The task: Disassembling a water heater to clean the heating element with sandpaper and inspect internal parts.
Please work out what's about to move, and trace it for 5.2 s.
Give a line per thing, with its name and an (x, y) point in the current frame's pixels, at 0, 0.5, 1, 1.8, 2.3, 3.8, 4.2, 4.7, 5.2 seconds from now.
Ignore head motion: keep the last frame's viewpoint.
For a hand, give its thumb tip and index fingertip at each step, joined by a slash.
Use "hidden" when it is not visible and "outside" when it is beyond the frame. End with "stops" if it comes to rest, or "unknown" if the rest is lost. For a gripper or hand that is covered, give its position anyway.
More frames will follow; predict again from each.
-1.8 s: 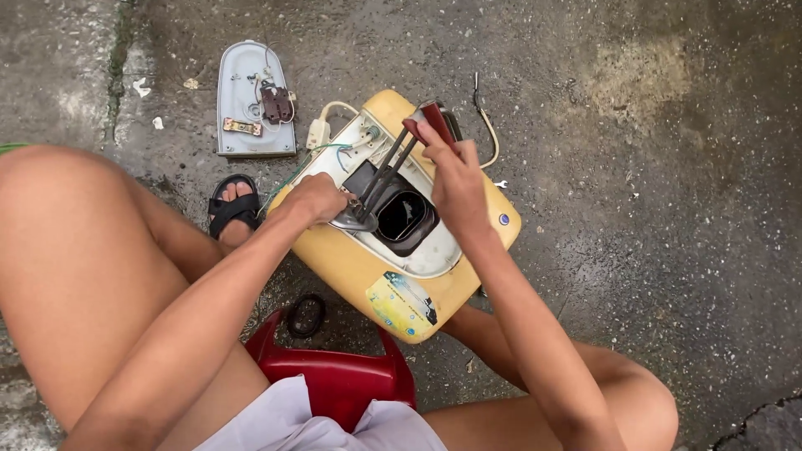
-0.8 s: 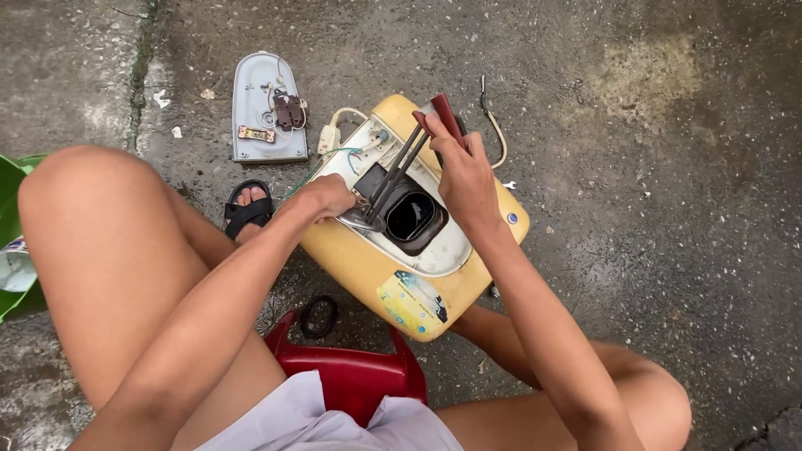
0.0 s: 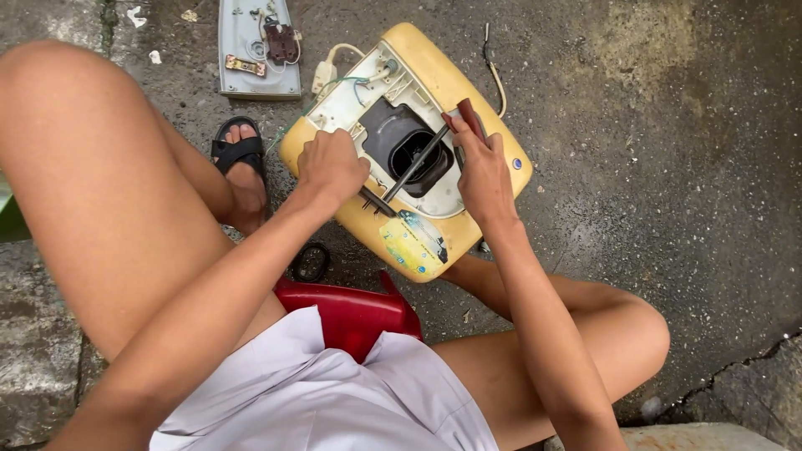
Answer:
folded reddish-brown sandpaper: (465, 119) (437, 123) (442, 131) (405, 159) (416, 153) (450, 165) (439, 151) (442, 160) (399, 180)
left hand: (365, 159)/(348, 163) (397, 183)/(383, 171) (385, 191)/(374, 181) (392, 188)/(371, 189) (396, 190)/(373, 191) (396, 185)/(372, 190) (393, 187)/(370, 192) (377, 183)/(365, 192) (371, 187)/(360, 194)
right hand: (472, 156)/(456, 146) (444, 157)/(430, 147) (452, 189)/(429, 137) (427, 196)/(395, 160) (433, 195)/(405, 154) (429, 196)/(437, 153) (426, 180)/(441, 134) (418, 192)/(434, 146) (398, 229)/(388, 171)

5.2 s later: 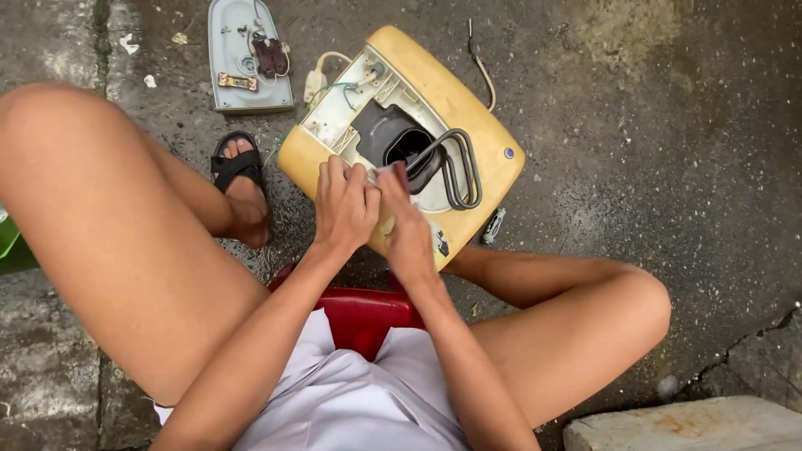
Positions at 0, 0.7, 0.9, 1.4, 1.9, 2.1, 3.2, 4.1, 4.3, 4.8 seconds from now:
folded reddish-brown sandpaper: (397, 175) (477, 183) (472, 189) (465, 194) (457, 184) (449, 164) (460, 188) (455, 167) (473, 195) (467, 162)
left hand: (370, 184)/(360, 192) (388, 181)/(369, 166) (419, 181)/(407, 147) (402, 176)/(404, 162) (402, 176)/(401, 167) (403, 175)/(402, 166) (403, 176)/(407, 169) (403, 169)/(402, 161) stops
right hand: (400, 223)/(386, 167) (468, 231)/(462, 172) (470, 234)/(457, 181) (474, 249)/(447, 190) (470, 235)/(437, 182) (468, 223)/(432, 168) (461, 228)/(435, 187) (461, 210)/(435, 170) (470, 239)/(449, 195) (468, 213)/(442, 161)

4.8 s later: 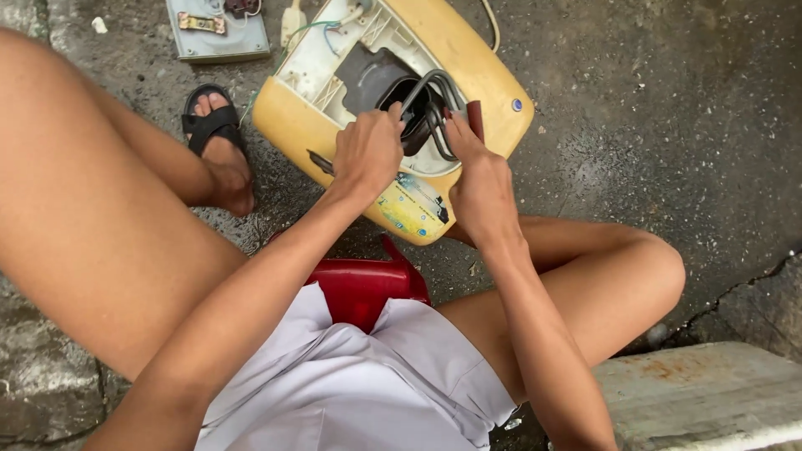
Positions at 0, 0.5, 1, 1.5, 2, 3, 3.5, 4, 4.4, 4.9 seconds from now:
folded reddish-brown sandpaper: (472, 120) (442, 106) (450, 96) (459, 105) (459, 130) (463, 124) (447, 169) (485, 146) (481, 120) (458, 138)
right hand: (473, 180)/(442, 120) (459, 164)/(423, 116) (460, 151)/(431, 105) (462, 154)/(436, 97) (459, 151)/(446, 117) (448, 152)/(441, 114) (446, 225)/(428, 163) (491, 200)/(455, 147) (480, 175)/(452, 105) (463, 182)/(454, 135)

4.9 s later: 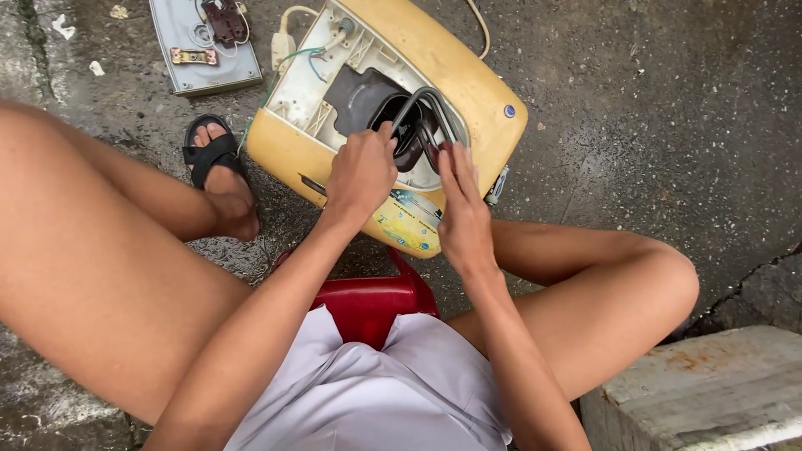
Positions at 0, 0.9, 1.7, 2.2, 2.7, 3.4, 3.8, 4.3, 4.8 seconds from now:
folded reddish-brown sandpaper: (449, 155) (428, 155) (457, 143) (458, 112) (457, 142) (459, 144) (446, 108) (446, 107) (440, 96)
right hand: (458, 199)/(444, 153) (461, 209)/(432, 156) (480, 181)/(454, 143) (479, 156)/(456, 112) (478, 194)/(453, 147) (489, 185)/(456, 142) (477, 149)/(443, 110) (474, 149)/(442, 114) (464, 137)/(435, 103)

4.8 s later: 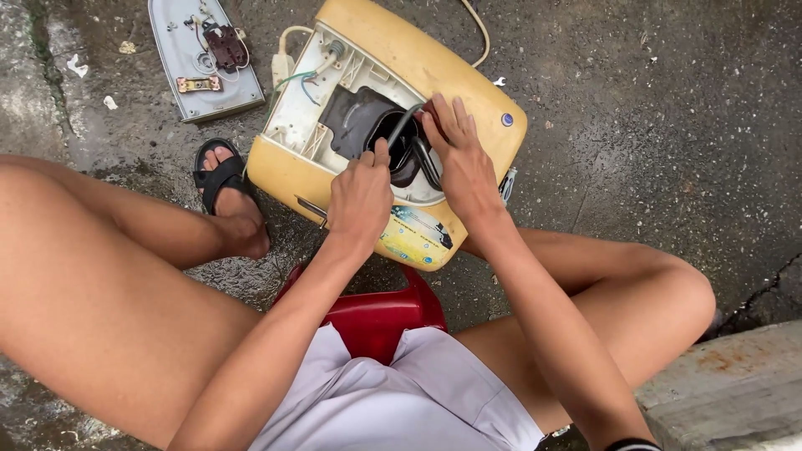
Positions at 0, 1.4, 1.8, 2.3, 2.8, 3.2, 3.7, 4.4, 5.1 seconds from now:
folded reddish-brown sandpaper: (429, 111) (447, 145) (433, 115) (450, 165) (448, 163) (422, 119) (423, 112) (430, 116) (453, 164)
right hand: (456, 150)/(424, 119) (452, 174)/(446, 169) (430, 128)/(427, 118) (463, 181)/(464, 182) (461, 172)/(470, 179) (445, 134)/(452, 139) (437, 120)/(446, 125) (439, 121)/(450, 123) (472, 174)/(462, 170)

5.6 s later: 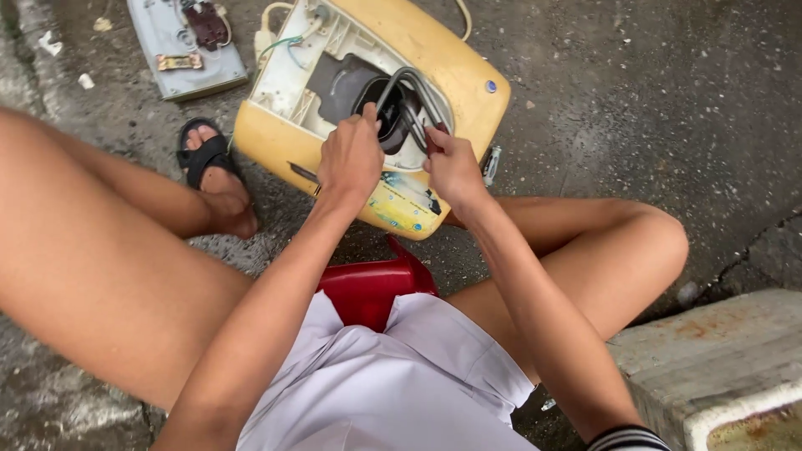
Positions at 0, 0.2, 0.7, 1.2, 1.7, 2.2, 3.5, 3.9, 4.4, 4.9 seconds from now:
looped metal heating element: (387, 93) (386, 94) (384, 94) (385, 92) (386, 88) (383, 94) (387, 122) (384, 121) (390, 123) (396, 128)
folded reddish-brown sandpaper: (435, 135) (483, 151) (438, 156) (444, 149) (444, 138) (433, 164) (440, 183) (440, 180) (425, 149) (423, 144)
left hand: (377, 128)/(371, 113) (377, 130)/(371, 114) (376, 124)/(368, 110) (375, 122)/(369, 109) (372, 124)/(365, 110) (371, 126)/(364, 113) (372, 150)/(367, 140) (368, 159)/(365, 142) (375, 180)/(368, 148) (373, 181)/(372, 142)
right hand: (442, 162)/(431, 134) (482, 195)/(471, 137) (438, 203)/(437, 140) (446, 194)/(441, 133) (440, 187)/(435, 133) (427, 211)/(430, 151) (442, 226)/(434, 173) (428, 216)/(437, 164) (413, 181)/(417, 141) (413, 177)/(416, 145)

